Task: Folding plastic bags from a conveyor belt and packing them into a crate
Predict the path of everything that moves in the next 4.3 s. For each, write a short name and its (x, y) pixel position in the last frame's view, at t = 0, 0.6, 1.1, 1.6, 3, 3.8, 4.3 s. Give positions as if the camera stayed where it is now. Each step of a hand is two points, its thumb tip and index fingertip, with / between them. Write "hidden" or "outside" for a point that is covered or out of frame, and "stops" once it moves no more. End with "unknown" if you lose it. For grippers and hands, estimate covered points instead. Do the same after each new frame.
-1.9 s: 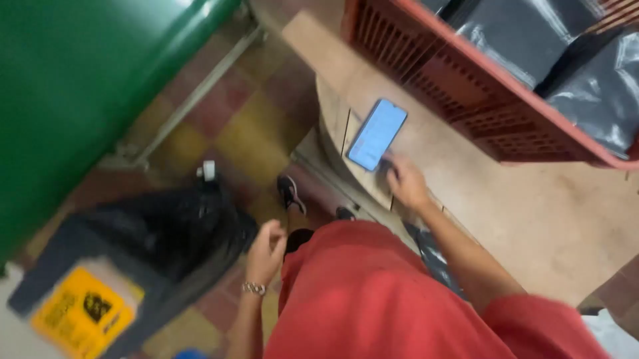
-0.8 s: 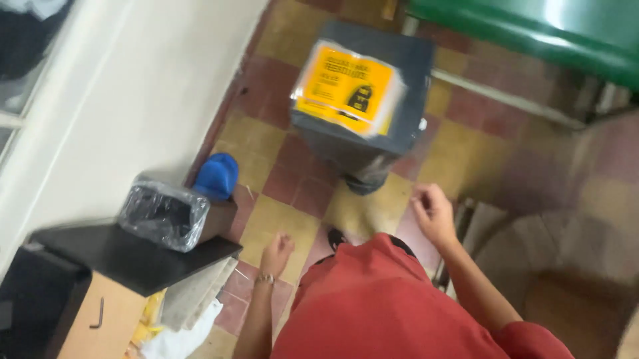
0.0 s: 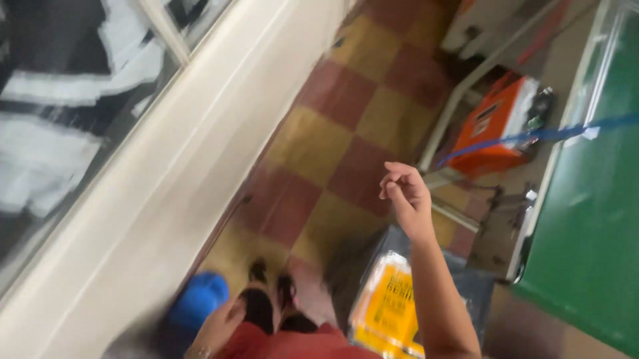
left hand: (244, 313)/(244, 301) (372, 73)/(376, 75) outside outside outside outside outside
right hand: (390, 182)/(387, 167) (473, 83)/(487, 81) outside outside outside outside outside

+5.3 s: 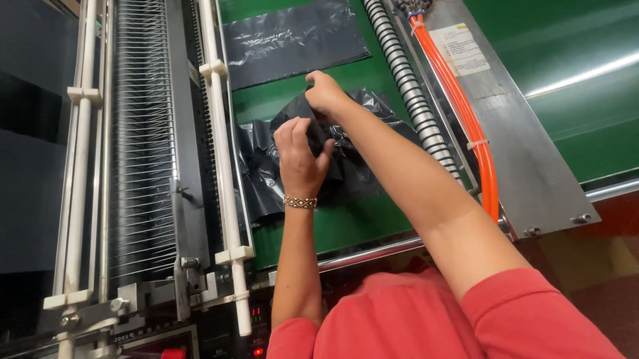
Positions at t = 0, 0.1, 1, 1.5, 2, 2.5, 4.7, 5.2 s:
black plastic bag: (324, 150) (326, 151) (294, 118) (325, 124) (335, 109) (320, 103) (305, 63) outside
left hand: (331, 139)/(307, 119) (338, 149)/(310, 121) (359, 132)/(355, 143) (404, 165)/(406, 171) (373, 150)/(373, 146) (289, 132)/(294, 120) (266, 98)/(261, 93) (214, 80)/(221, 70)
right hand: (309, 104)/(303, 87) (314, 96)/(310, 84) (292, 63)/(272, 63) (320, 60)/(298, 57) (324, 56)/(311, 51) (320, 83)/(313, 83) unknown

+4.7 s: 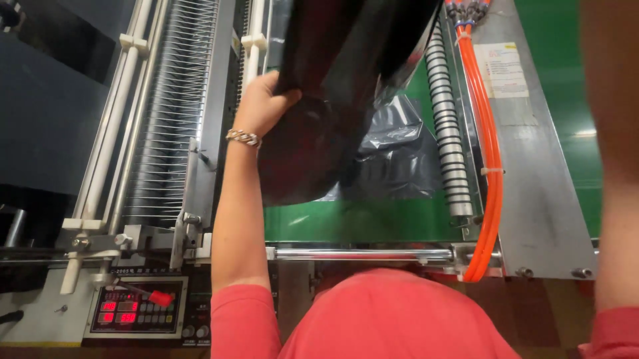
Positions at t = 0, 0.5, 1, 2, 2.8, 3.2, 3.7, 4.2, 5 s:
black plastic bag: (334, 80) (382, 14) (353, 132) (344, 150) (346, 157) stops
left hand: (298, 94)/(294, 88) (252, 66)/(260, 59) (330, 155)/(329, 158) (314, 150)/(311, 151) (344, 147)/(329, 124) (346, 144)/(329, 124) (330, 149)/(313, 132) (280, 142)/(249, 138) (279, 128)/(253, 124)

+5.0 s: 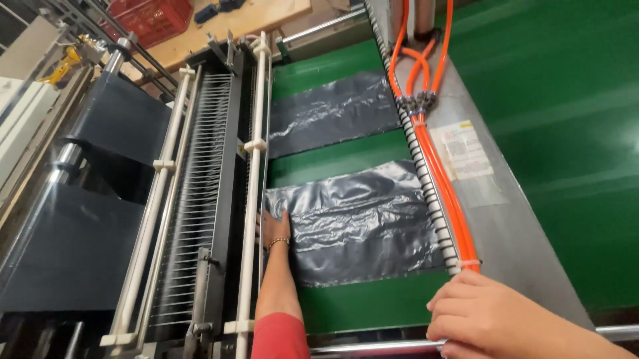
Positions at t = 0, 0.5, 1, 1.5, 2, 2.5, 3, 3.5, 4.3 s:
left hand: (285, 211)/(263, 211) (279, 231)/(253, 237) (297, 232)/(266, 232) (416, 237)/(396, 208) (452, 258)/(439, 223) (442, 258)/(441, 246) (449, 253)/(454, 231) (393, 310)/(381, 280) outside
right hand: (436, 346)/(437, 342) (440, 338)/(440, 336) (439, 341)/(440, 329) (435, 335)/(443, 329) (443, 336)/(445, 332) (443, 340)/(442, 338) (440, 344)/(440, 344) (441, 347)/(444, 347) outside

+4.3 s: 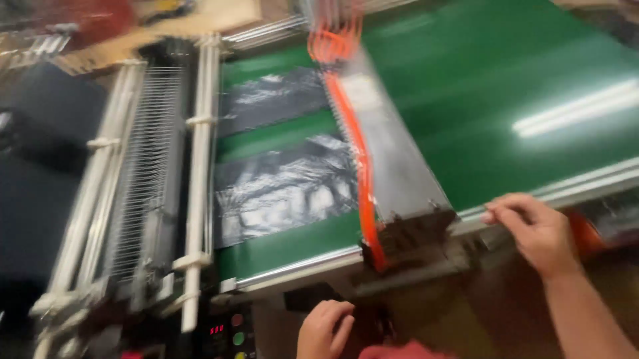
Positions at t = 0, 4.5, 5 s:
left hand: (351, 316)/(353, 311) outside unknown
right hand: (496, 211)/(489, 216) outside outside

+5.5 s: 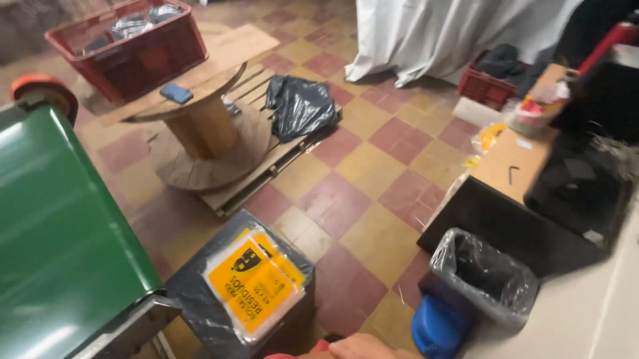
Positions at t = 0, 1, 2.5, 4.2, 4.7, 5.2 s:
left hand: (274, 128)/(276, 131) (326, 146)/(320, 144) (216, 176)/(220, 182) unknown
right hand: (329, 347)/(336, 358) (286, 132)/(286, 140) (182, 94)/(177, 98) unknown

